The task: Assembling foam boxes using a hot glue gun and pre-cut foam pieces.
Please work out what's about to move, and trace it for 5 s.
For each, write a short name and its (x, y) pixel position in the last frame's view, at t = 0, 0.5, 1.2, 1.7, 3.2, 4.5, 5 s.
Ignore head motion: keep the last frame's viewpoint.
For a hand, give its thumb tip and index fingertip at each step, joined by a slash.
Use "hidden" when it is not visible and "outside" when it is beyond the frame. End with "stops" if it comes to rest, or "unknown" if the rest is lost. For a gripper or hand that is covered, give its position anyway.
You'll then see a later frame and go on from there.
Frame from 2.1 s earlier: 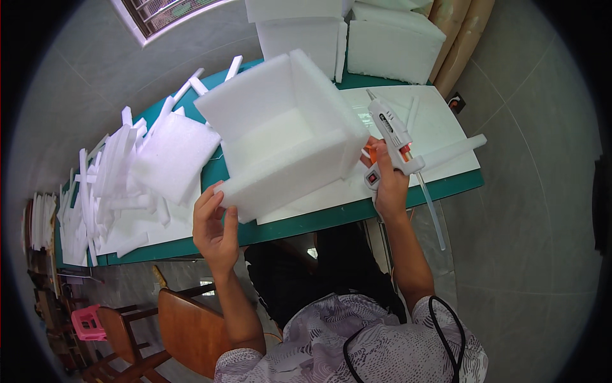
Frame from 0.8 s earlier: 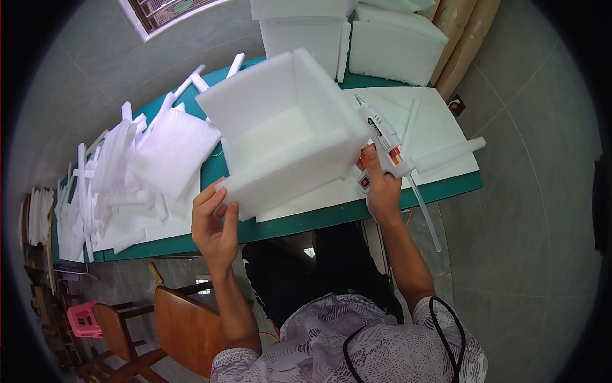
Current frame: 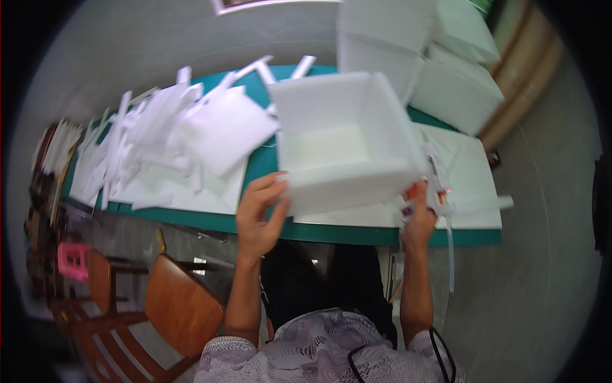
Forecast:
white hot glue gun: (436, 180) (446, 178) (446, 183) (441, 183) (443, 184) (482, 209) (491, 215)
square white foam panel: (229, 130) (229, 130) (229, 130) (229, 130) (229, 130) (229, 130) (206, 140)
left hand: (285, 199)/(283, 183) (296, 201)/(295, 184) (276, 214)/(258, 180) (287, 216)/(275, 194) (293, 216)/(265, 187) (212, 171)/(195, 167) (185, 160)/(169, 137)
right hand: (421, 184)/(414, 181) (431, 185)/(426, 178) (434, 187)/(426, 180) (429, 188)/(424, 180) (428, 189)/(423, 183) (474, 211)/(463, 198) (481, 218)/(477, 205)

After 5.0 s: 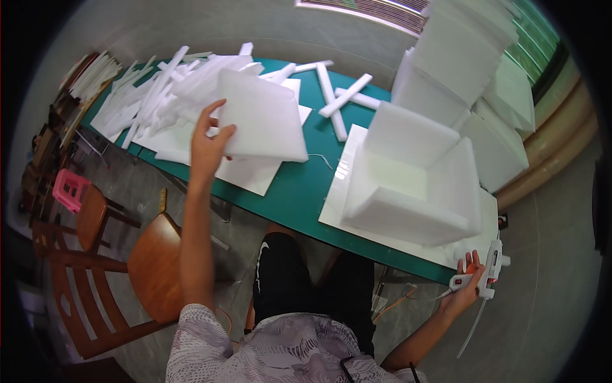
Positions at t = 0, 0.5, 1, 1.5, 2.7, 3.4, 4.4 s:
white hot glue gun: (491, 267) (495, 270) (494, 265) (494, 260) (485, 251) (485, 249) (474, 249)
square white foam panel: (261, 117) (323, 137) (349, 142) (371, 151) (381, 151) (385, 143) (388, 144)
left hand: (232, 128)/(224, 101) (305, 109)/(316, 92) (363, 106)/(362, 96) (402, 129)/(393, 113) (415, 140)/(408, 125) (368, 234)/(385, 119) (385, 196)/(371, 107)
right hand: (483, 267)/(480, 255) (486, 273)/(482, 262) (486, 267)/(481, 258) (484, 264)/(478, 255) (475, 253)/(472, 242) (473, 252)/(470, 243) (465, 250)/(461, 239)

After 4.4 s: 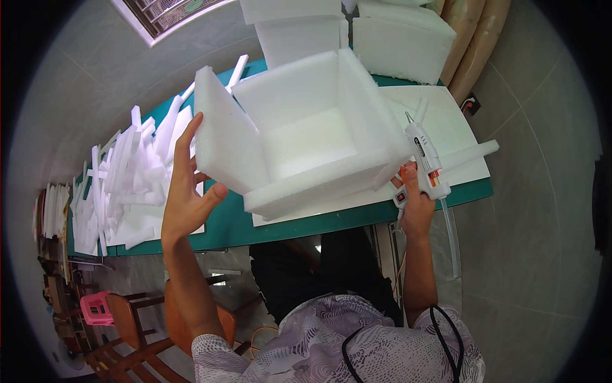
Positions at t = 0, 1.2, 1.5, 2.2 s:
white hot glue gun: (426, 158) (359, 43) (225, 92) (239, 102)
square white foam panel: (228, 134) (163, 190) (187, 198) (192, 197)
left hand: (230, 192)/(197, 115) (141, 219)/(124, 210) (164, 228)/(151, 220) (170, 225)/(158, 218)
right hand: (412, 166)/(406, 155) (391, 46)/(386, 65) (211, 102)/(261, 99) (225, 118)/(270, 110)

